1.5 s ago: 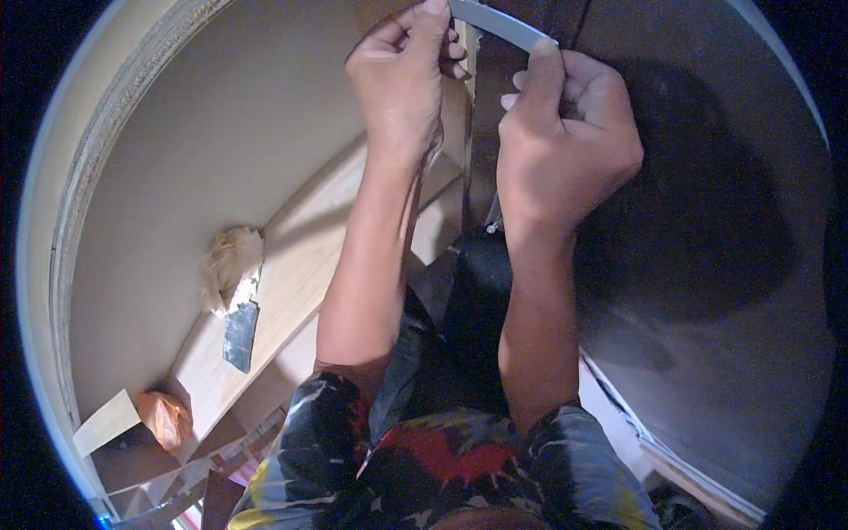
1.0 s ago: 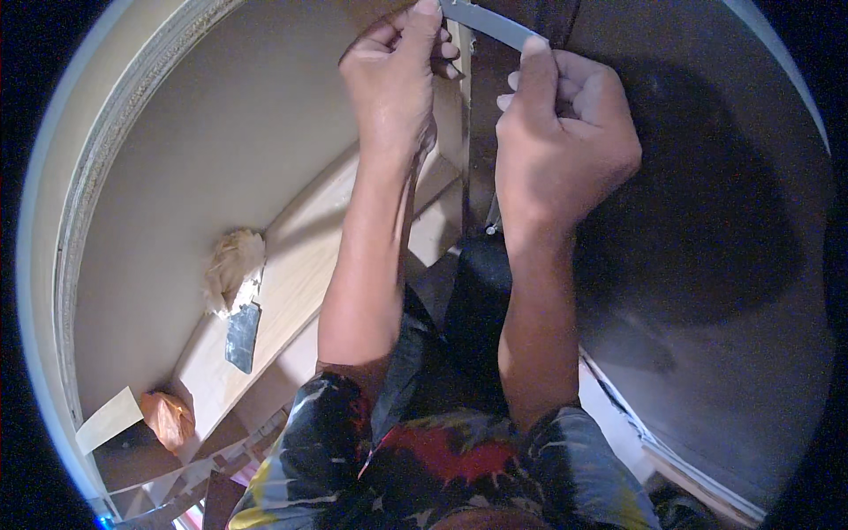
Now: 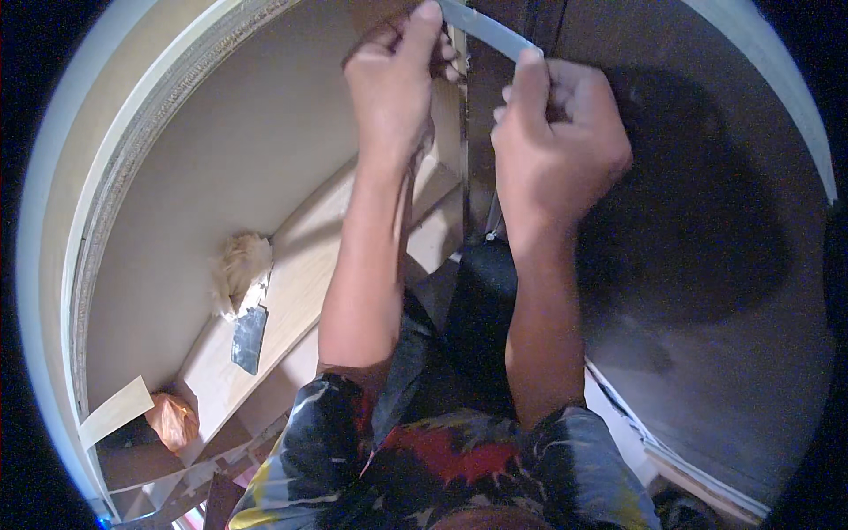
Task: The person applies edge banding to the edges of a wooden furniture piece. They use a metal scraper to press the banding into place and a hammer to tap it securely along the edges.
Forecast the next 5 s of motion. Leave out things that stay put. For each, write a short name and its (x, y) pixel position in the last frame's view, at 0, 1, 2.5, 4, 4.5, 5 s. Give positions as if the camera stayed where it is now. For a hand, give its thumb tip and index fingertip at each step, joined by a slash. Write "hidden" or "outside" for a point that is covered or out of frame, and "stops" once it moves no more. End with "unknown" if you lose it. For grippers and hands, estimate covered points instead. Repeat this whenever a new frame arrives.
thin metal scraper blade: (492, 32) (502, 13) (629, 151) (492, 44) (492, 32) (487, 23)
left hand: (426, 7)/(439, 23) outside/(444, 7) (497, 29)/outside (433, 27)/(435, 25) (430, 17)/(442, 29) (428, 11)/(439, 21)
right hand: (520, 57)/(525, 76) (531, 38)/(535, 56) (657, 215)/(646, 217) (539, 68)/(536, 78) (533, 47)/(536, 66) (527, 38)/(533, 59)

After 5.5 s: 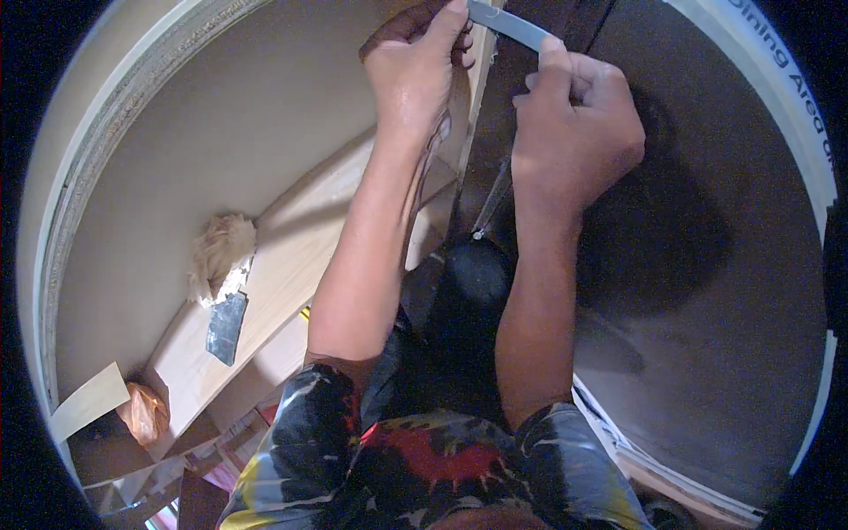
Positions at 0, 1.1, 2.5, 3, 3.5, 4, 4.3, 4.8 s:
thin metal scraper blade: (511, 25) (512, 19) (519, 27) (525, 19) (519, 13) (520, 4) outside outside
left hand: (457, 4)/(464, 15) (451, 6)/(461, 18) (459, 5)/(465, 12) outside/(472, 3) outside/(464, 2) outside/(468, 6) (439, 3)/(446, 13) outside
right hand: (552, 45)/(556, 67) (552, 43)/(554, 62) (563, 48)/(562, 66) (564, 42)/(564, 59) (559, 35)/(562, 56) (561, 16)/(564, 40) (567, 17)/(566, 39) (570, 12)/(574, 41)

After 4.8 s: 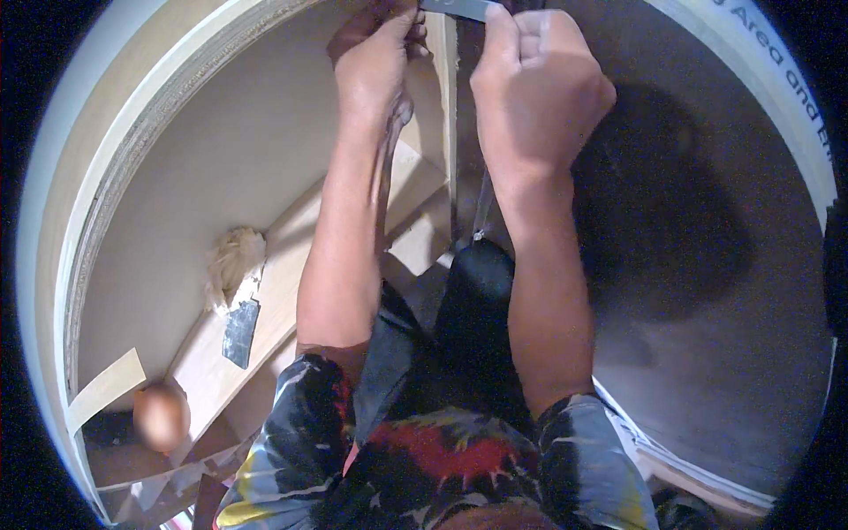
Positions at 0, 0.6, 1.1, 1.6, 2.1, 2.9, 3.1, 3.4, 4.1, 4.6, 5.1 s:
thin metal scraper blade: (460, 7) (461, 2) (444, 0) outside outside outside outside outside outside outside outside
left hand: (400, 12)/(408, 13) (404, 4)/(424, 12) outside/(412, 9) outside/(413, 3) outside/(419, 7) (412, 10)/(411, 12) (430, 4)/(438, 19) (428, 2)/(430, 19) (461, 18)/(447, 3) (458, 27)/outside (456, 35)/(442, 16)
right hand: (505, 7)/(515, 34) (503, 6)/(511, 37) outside/(490, 18) outside/(484, 6) outside/(499, 6) outside/(505, 15) outside/(509, 19) outside/(497, 6) outside/(531, 8) outside outside/(503, 9)

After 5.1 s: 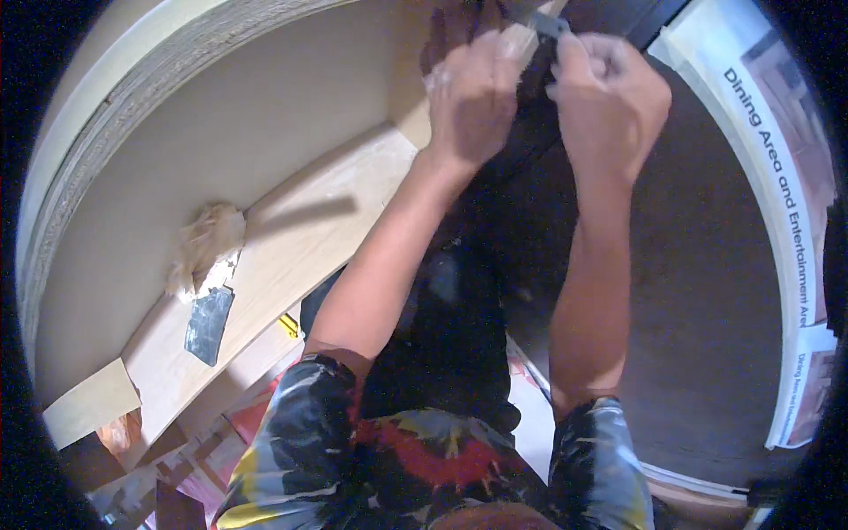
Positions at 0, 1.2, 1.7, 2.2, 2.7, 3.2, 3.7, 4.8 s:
thin metal scraper blade: (533, 19) (562, 20) (559, 17) (550, 21) (553, 20) (550, 11) (588, 109) (540, 304)
left hand: (511, 55)/(499, 31) (525, 52)/(508, 11) (524, 51)/(509, 13) (519, 51)/(489, 12) (525, 54)/(506, 12) (523, 50)/(509, 15) (492, 45)/(474, 16) (449, 40)/(462, 57)
right hand: (572, 40)/(572, 51) (601, 39)/(599, 52) (600, 28)/(598, 40) (608, 24)/(600, 39) (603, 11)/(595, 29) (602, 10)/(599, 30) (627, 154)/(620, 159) (575, 322)/(577, 320)

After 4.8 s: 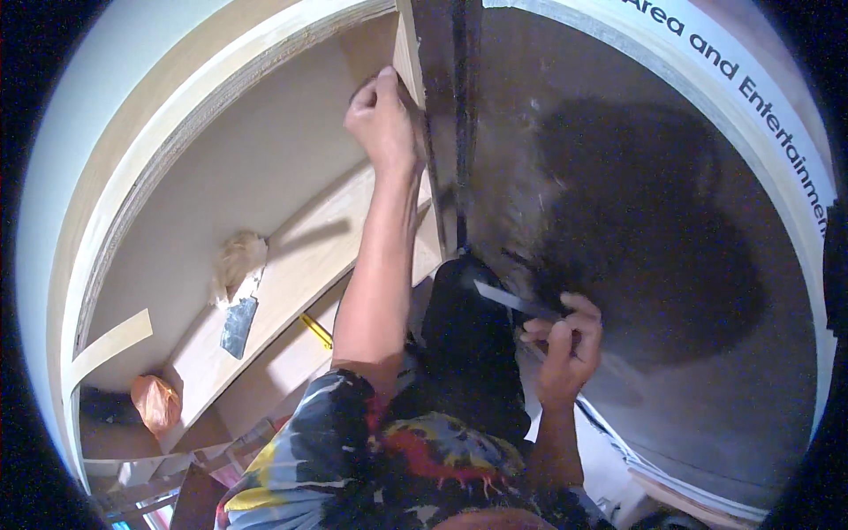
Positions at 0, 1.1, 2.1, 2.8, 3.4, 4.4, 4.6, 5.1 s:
thin metal scraper blade: (519, 302) (537, 326) (529, 339) (514, 332) (508, 338) (518, 312) (524, 258) (449, 149)
left hand: (382, 73)/(401, 82) (474, 150)/(423, 107) (457, 171)/(420, 142) (453, 152)/(410, 118) (428, 165)/(381, 139) (424, 181)/(394, 153) (398, 183)/(395, 167) (417, 139)/(429, 144)
right hand: (560, 320)/(563, 317) (563, 331)/(574, 316) (546, 344)/(548, 337) (534, 340)/(540, 330) (530, 343)/(533, 333) (540, 331)/(544, 318) (531, 268)/(532, 262) (465, 164)/(479, 162)

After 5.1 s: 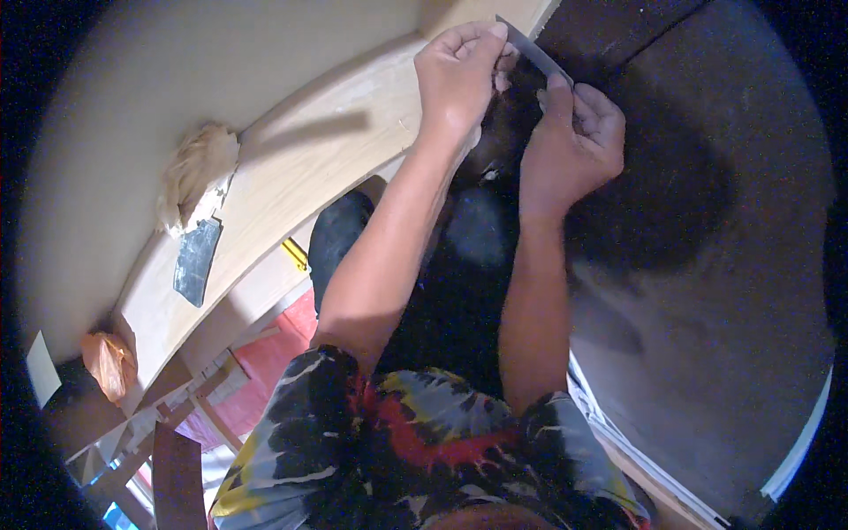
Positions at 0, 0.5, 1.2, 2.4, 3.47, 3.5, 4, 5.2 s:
thin metal scraper blade: (535, 53) (525, 54) (529, 52) (526, 41) (531, 32) (530, 33) (518, 16) (638, 121)
left hand: (494, 28)/(504, 39) (495, 32)/(499, 36) (482, 19)/(488, 33) (478, 16)/(486, 26) (479, 13)/(485, 27) (479, 13)/(485, 27) outside (568, 74)/(545, 21)
right hand: (557, 80)/(570, 83) (553, 89)/(561, 92) (552, 85)/(562, 81) (558, 64)/(557, 69) (563, 55)/(563, 64) (566, 56)/(563, 65) (565, 43)/(566, 50) (646, 183)/(653, 178)

